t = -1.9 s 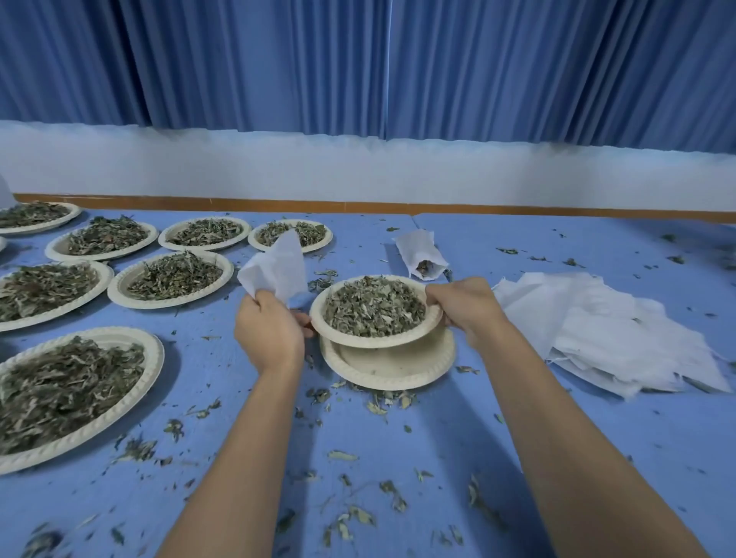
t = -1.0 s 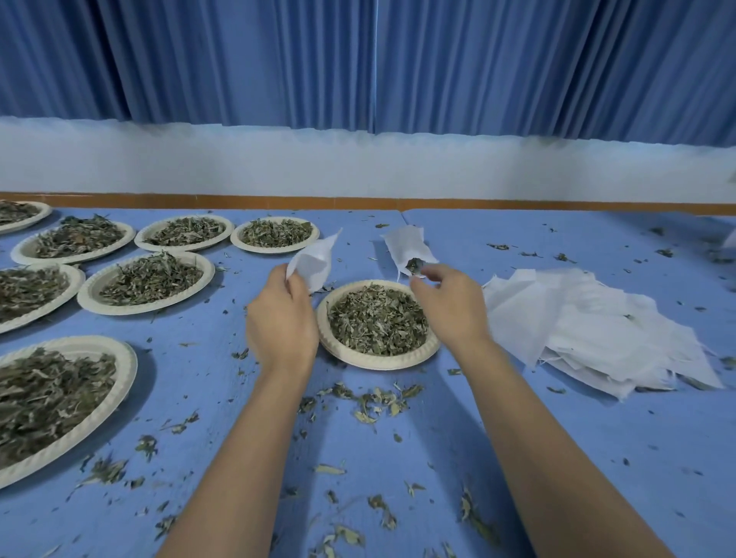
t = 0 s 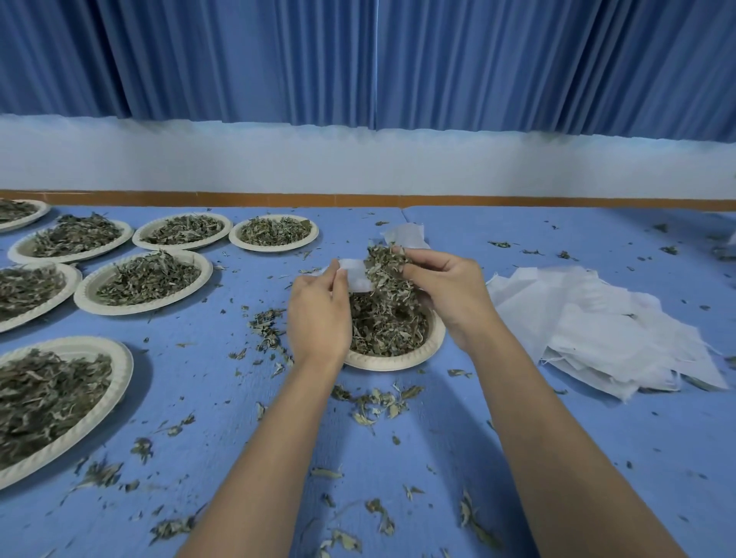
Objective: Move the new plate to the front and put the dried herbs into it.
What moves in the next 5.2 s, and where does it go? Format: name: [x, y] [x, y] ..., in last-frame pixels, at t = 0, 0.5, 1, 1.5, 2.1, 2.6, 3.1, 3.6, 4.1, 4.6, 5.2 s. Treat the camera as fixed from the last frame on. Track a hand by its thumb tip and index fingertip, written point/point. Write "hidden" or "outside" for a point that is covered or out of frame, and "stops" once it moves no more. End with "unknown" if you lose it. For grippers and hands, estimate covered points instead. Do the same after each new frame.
white filter paper bag: [346, 276] [336, 277] [331, 281] [325, 276] [343, 263] [347, 257] [341, 262] [356, 257] [381, 258] [385, 259] [378, 262]
bunch of dried herbs: [389, 300] [380, 315] [381, 309] [379, 311] [384, 316] [384, 313] [379, 316] [382, 315] [379, 307] [387, 305] [384, 315]
left hand: [336, 266]/[331, 254] [356, 269]/[361, 282] [368, 265]/[368, 276] [355, 286]/[360, 276] [378, 302]/[380, 277] [373, 288]/[376, 272] [354, 285]/[365, 276] [362, 290]/[373, 276] [355, 273]/[355, 260] [404, 291]/[388, 264] [356, 282]/[361, 277]
right hand: [396, 270]/[393, 260] [380, 302]/[369, 291] [381, 287]/[375, 273] [371, 290]/[375, 277] [388, 294]/[390, 285] [391, 272]/[388, 274] [377, 275]/[371, 275] [396, 268]/[387, 266] [389, 275]/[386, 275] [408, 269]/[406, 269] [391, 278]/[389, 287]

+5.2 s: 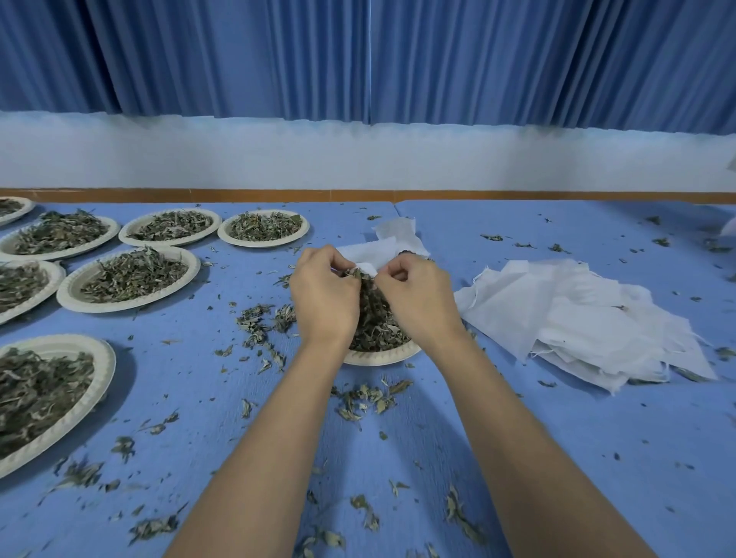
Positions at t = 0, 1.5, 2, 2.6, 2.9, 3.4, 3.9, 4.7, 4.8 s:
white filter paper bag: [366, 255] [371, 259] [364, 258] [367, 261] [370, 263] [360, 270] [355, 273] [331, 251] [328, 251]
bunch of dried herbs: [373, 309] [372, 309] [372, 313] [370, 311] [372, 309] [370, 315] [366, 316] [355, 314] [357, 314]
left hand: [344, 276]/[348, 271] [364, 262]/[360, 262] [373, 274]/[357, 258] [366, 274]/[366, 245] [366, 307]/[376, 241] [360, 275]/[360, 259] [354, 273]/[338, 260] [311, 242]/[308, 237] [308, 240]/[303, 237]
right hand: [379, 271]/[377, 281] [383, 263]/[385, 271] [382, 265]/[384, 270] [384, 259]/[384, 267] [387, 257]/[387, 266] [377, 267]/[377, 273] [378, 267]/[377, 273] [374, 310]/[363, 305] [375, 301]/[367, 295]

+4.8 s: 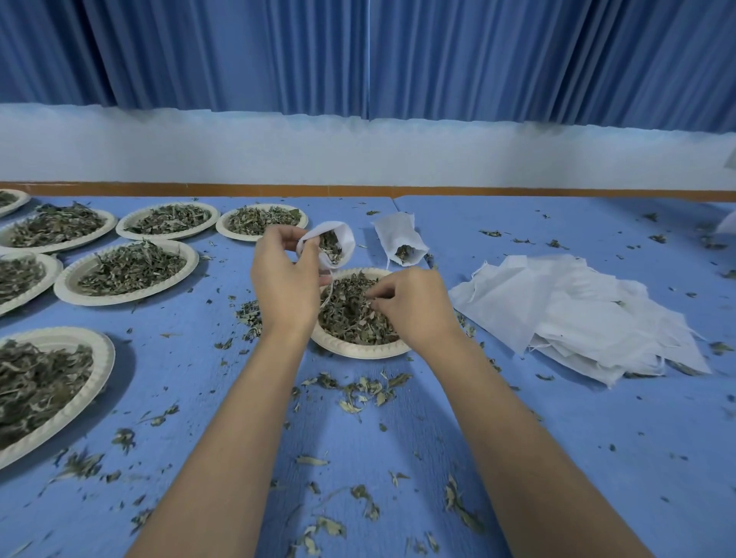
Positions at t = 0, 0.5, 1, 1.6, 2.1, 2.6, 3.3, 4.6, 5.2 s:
white filter paper bag: [328, 245] [343, 259] [344, 266] [337, 268] [353, 267] [343, 268] [345, 257] [346, 251] [331, 268]
bunch of dried herbs: [357, 308] [373, 304] [384, 305] [379, 311] [376, 313] [368, 316] [360, 308] [388, 291] [380, 302]
left hand: [308, 233]/[303, 230] [335, 248]/[327, 245] [381, 276]/[384, 259] [377, 276]/[365, 264] [369, 272]/[364, 268] [337, 260]/[326, 263] [331, 247]/[324, 250] [398, 303]/[378, 278] [385, 287]/[367, 277]
right hand: [375, 295]/[367, 289] [380, 279]/[381, 266] [387, 269]/[390, 263] [377, 265]/[366, 273] [383, 266]/[383, 266] [358, 286]/[365, 272] [368, 325]/[370, 276] [390, 276]/[393, 264] [395, 274]/[379, 283]

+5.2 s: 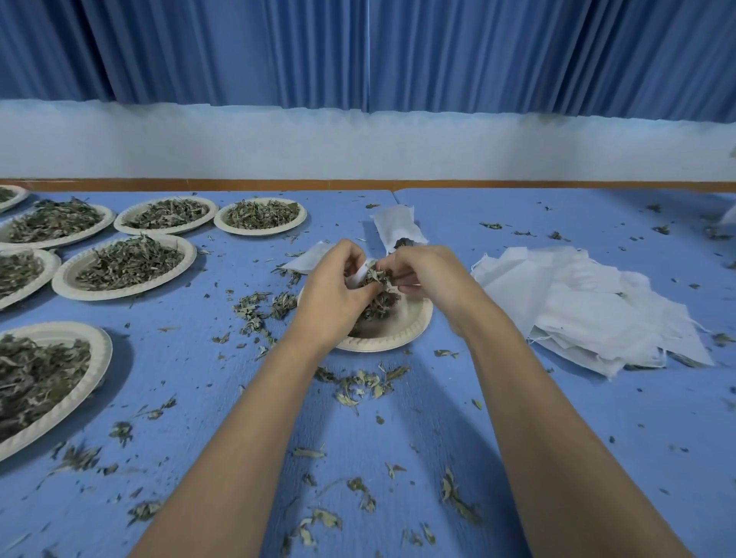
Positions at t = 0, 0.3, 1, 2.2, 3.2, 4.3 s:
white filter paper bag: [328, 261] [326, 260] [351, 251] [362, 257] [334, 254] [338, 241]
bunch of dried herbs: [377, 295] [374, 294] [362, 293] [365, 299] [350, 302] [365, 287]
left hand: [383, 279]/[364, 269] [371, 278]/[363, 272] [323, 265]/[331, 257] [372, 267]/[351, 258] [332, 245]/[305, 256] [325, 240]/[317, 246]
right hand: [392, 266]/[377, 276] [405, 263]/[398, 250] [385, 258]/[373, 253] [392, 255]/[381, 253] [346, 288]/[356, 253] [381, 279]/[367, 267]

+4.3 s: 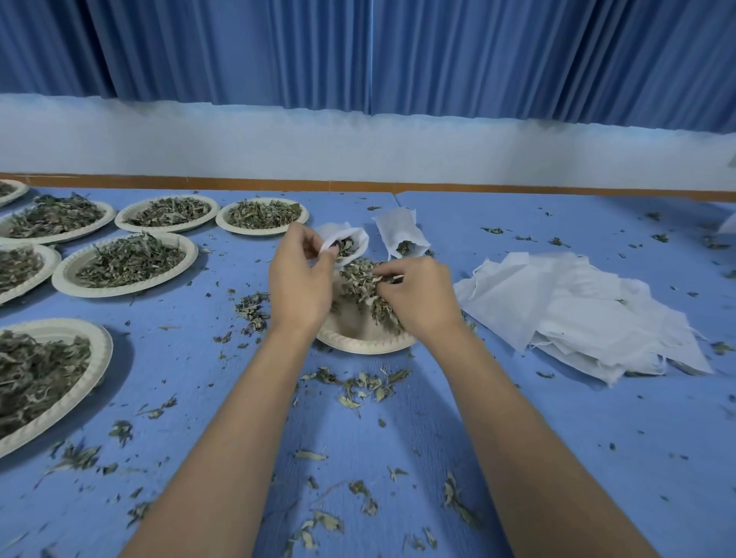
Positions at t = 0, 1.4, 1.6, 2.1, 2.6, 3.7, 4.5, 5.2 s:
white filter paper bag: [342, 243] [329, 261] [330, 262] [327, 255] [317, 255] [355, 258] [360, 260] [355, 264]
bunch of dried herbs: [368, 289] [383, 293] [382, 292] [368, 289] [376, 294] [362, 299] [365, 297] [369, 309]
left hand: [329, 241]/[321, 247] [362, 276]/[369, 270] [381, 276]/[370, 269] [355, 269]/[353, 261] [383, 282]/[362, 268] [326, 267]/[327, 260] [374, 271]/[355, 248] [359, 269]/[357, 247]
right hand: [383, 281]/[370, 269] [397, 276]/[382, 264] [389, 275]/[380, 254] [368, 272]/[369, 253] [389, 264]/[379, 268] [367, 271]/[362, 276] [377, 260]/[373, 266] [375, 266]/[374, 273]

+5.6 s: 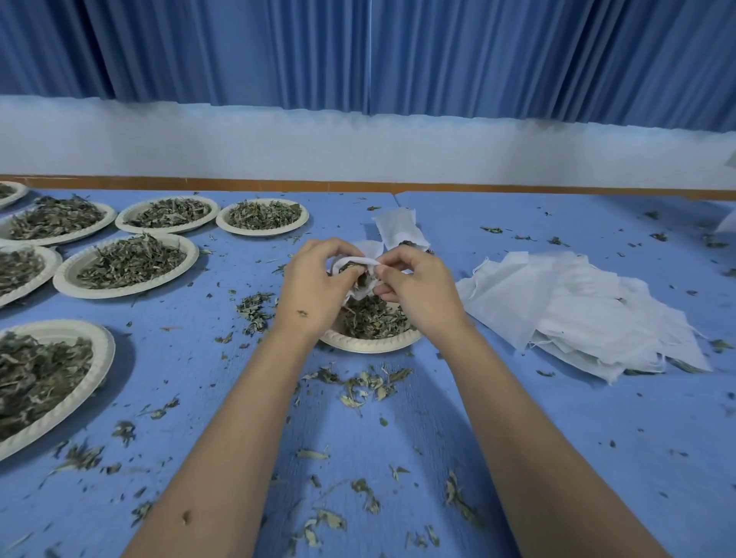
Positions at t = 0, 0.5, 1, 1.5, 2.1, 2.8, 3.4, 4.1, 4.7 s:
white filter paper bag: [360, 265] [347, 264] [334, 245] [326, 253] [315, 244] [339, 249] [325, 253] [322, 241] [338, 252]
bunch of dried herbs: [370, 315] [370, 315] [349, 312] [351, 309] [332, 308] [378, 289] [389, 287] [385, 281] [377, 281]
left hand: [360, 263]/[366, 256] [344, 264]/[342, 253] [312, 224]/[320, 205] [307, 231]/[319, 253] [280, 230]/[305, 240] [333, 237]/[309, 232] [369, 258]/[370, 264] [381, 276]/[366, 274] [363, 286]/[359, 285]
right hand: [379, 265]/[373, 268] [366, 277]/[363, 270] [359, 310]/[356, 276] [354, 324]/[366, 293] [324, 315]/[316, 299] [370, 273]/[367, 264] [377, 267]/[376, 258] [377, 263]/[376, 267] [387, 261]/[376, 259]

